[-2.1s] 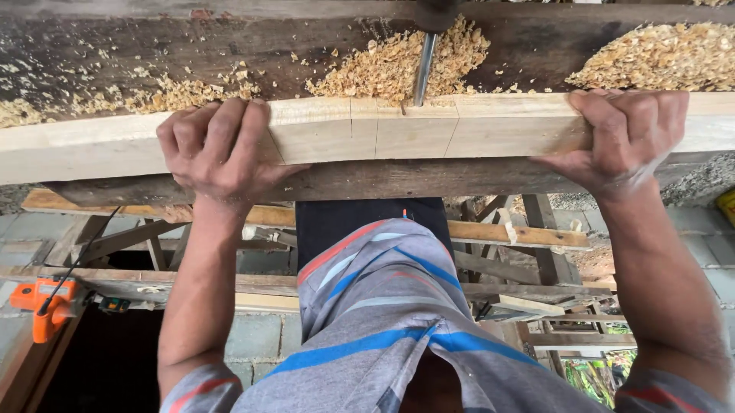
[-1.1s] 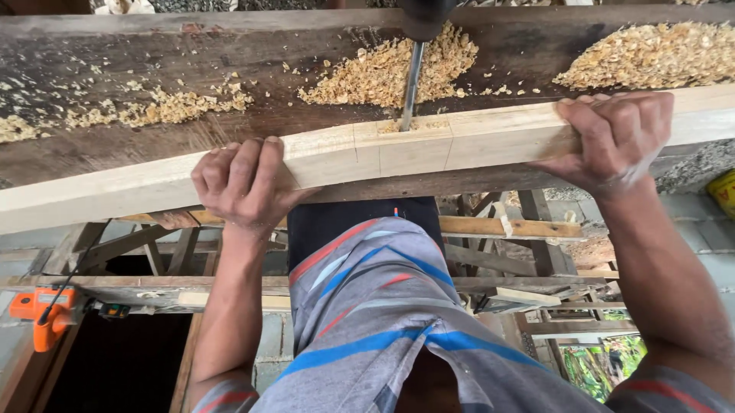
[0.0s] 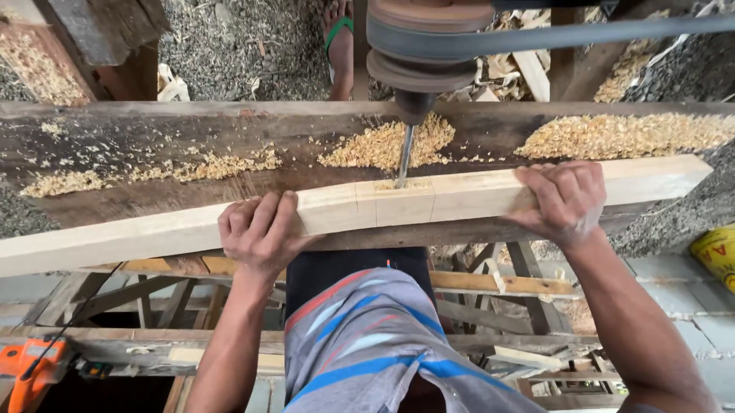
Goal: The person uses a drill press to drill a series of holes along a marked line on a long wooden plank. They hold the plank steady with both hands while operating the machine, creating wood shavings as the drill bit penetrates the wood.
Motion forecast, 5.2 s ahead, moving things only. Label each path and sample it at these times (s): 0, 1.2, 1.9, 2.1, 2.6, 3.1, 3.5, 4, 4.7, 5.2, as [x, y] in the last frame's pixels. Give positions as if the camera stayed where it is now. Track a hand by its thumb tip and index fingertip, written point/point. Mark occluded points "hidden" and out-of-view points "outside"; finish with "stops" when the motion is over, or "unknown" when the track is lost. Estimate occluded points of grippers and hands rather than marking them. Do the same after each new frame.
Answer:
long pale wooden plank: [358, 205] [361, 197] [348, 246] [348, 243] [347, 222] [347, 216] [347, 217] [347, 215] stops
left hand: [327, 228]/[292, 197] [299, 194]/[290, 185] [459, 274]/[466, 238] [369, 256]/[369, 242] [282, 214]/[283, 210] [309, 237]/[283, 202] [313, 242]/[282, 203] [316, 236]/[282, 202] [318, 227]/[282, 202] [317, 234]/[280, 197]
right hand: [501, 218]/[523, 172] [499, 220]/[523, 175] [465, 257]/[485, 221] [467, 257]/[486, 216] [471, 238]/[496, 202] [474, 233]/[499, 195] [476, 234]/[499, 194] [477, 232]/[501, 190] [489, 234]/[504, 184] [488, 229]/[509, 180]

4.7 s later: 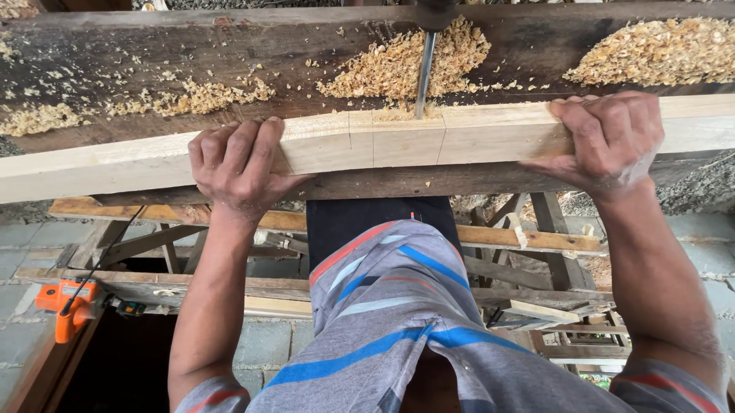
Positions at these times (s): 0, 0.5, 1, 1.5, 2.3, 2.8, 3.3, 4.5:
left hand: [319, 156]/[276, 125] [318, 164]/[273, 119] [319, 160]/[271, 114] [304, 157]/[278, 134] [255, 132]/[274, 124] [314, 159]/[255, 117] [307, 167]/[260, 115] [326, 172]/[285, 129]
right hand: [532, 168]/[558, 104] [532, 161]/[566, 97] [528, 148]/[574, 83] [504, 180]/[540, 129] [509, 168]/[546, 114] [502, 161]/[543, 98] [522, 154]/[556, 83] [528, 165]/[564, 101]

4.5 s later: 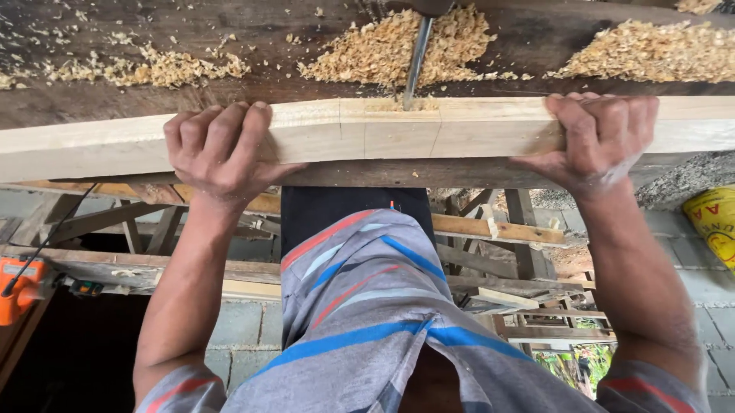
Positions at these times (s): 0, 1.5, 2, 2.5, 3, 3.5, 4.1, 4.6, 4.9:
long pale wooden plank: [346, 130] [343, 112] [342, 114] [349, 119] [354, 115] [352, 109] [330, 102] [324, 103] [335, 106]
left hand: [307, 160]/[262, 109] [300, 146]/[253, 90] [303, 147]/[258, 91] [313, 147]/[266, 94] [302, 113]/[267, 93] [308, 131]/[264, 85] [254, 89]/[237, 73] [285, 137]/[230, 74] [288, 134]/[246, 80]
right hand: [515, 163]/[557, 99] [518, 149]/[564, 86] [516, 152]/[559, 100] [516, 155]/[558, 104] [516, 156]/[562, 100] [517, 150]/[562, 92] [492, 143]/[539, 83] [481, 139]/[522, 89] [496, 138]/[530, 89]

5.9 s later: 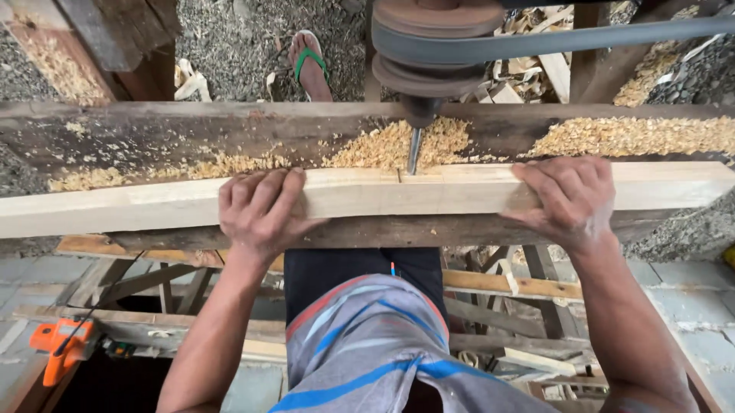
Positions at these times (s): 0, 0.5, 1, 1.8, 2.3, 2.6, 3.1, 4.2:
long pale wooden plank: [351, 192] [367, 192] [375, 189] [386, 189] [374, 190] [368, 189] [355, 192] [386, 194]
left hand: [329, 216]/[299, 174] [333, 217]/[306, 174] [343, 212]/[315, 170] [358, 210]/[329, 169] [338, 212]/[310, 173] [331, 206]/[302, 174] [316, 214]/[288, 178] [358, 192]/[351, 177]
right hand: [498, 207]/[521, 164] [496, 212]/[519, 173] [505, 210]/[529, 168] [520, 207]/[543, 167] [497, 208]/[522, 169] [482, 209]/[510, 170] [472, 211]/[493, 169] [515, 215]/[535, 171]

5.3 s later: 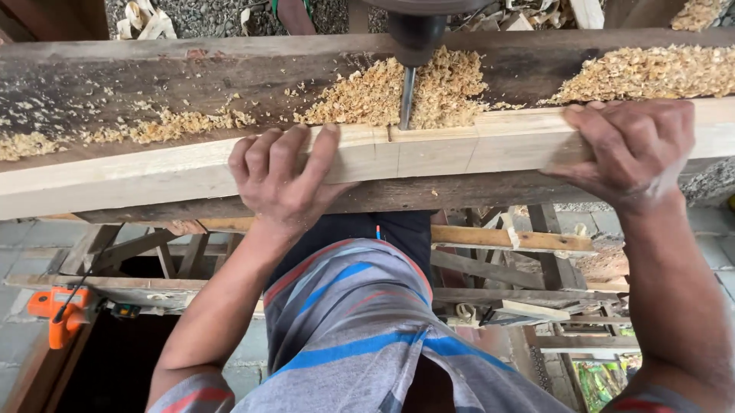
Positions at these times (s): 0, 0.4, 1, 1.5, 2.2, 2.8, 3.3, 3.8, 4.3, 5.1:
long pale wooden plank: [374, 153] [361, 151] [322, 154] [377, 152] [333, 149] [377, 150] [354, 149] [330, 151] [382, 151] [285, 181]
left hand: [361, 159]/[332, 128] [341, 168]/[308, 128] [303, 189]/[265, 137] [365, 170]/[333, 124] [302, 170]/[274, 131] [344, 144]/[336, 126] [333, 169]/[300, 129] [318, 174]/[281, 127] [367, 157]/[339, 122] [302, 218]/[246, 159]
right hand: [543, 169]/[575, 108] [509, 158]/[555, 107] [477, 173]/[505, 104] [549, 164]/[579, 98] [485, 169]/[512, 103] [549, 165]/[579, 98] [512, 161]/[539, 101] [489, 162]/[515, 116] [552, 159]/[585, 103] [523, 185]/[542, 123]

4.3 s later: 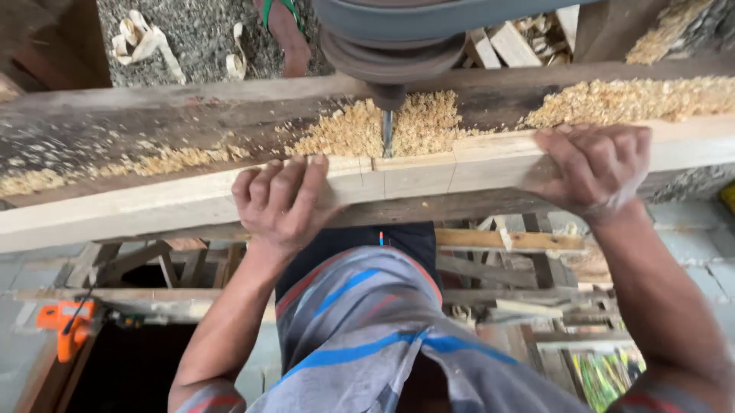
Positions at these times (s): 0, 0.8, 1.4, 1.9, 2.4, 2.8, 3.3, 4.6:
long pale wooden plank: [362, 180] [271, 213] [270, 209] [289, 204] [343, 194] [301, 204] [305, 205] [279, 257]
left hand: [346, 189]/[319, 159] [287, 247]/[234, 199] [270, 286]/[231, 246] [275, 244]/[231, 197] [343, 225]/[298, 191] [293, 238]/[258, 194] [303, 237]/[256, 193] [279, 306]/[237, 255]
right hand: [518, 184]/[547, 132] [489, 210]/[502, 157] [506, 198]/[531, 136] [485, 202]/[500, 143] [520, 184]/[545, 135] [475, 201]/[503, 144] [478, 207]/[496, 150] [451, 267]/[471, 229]

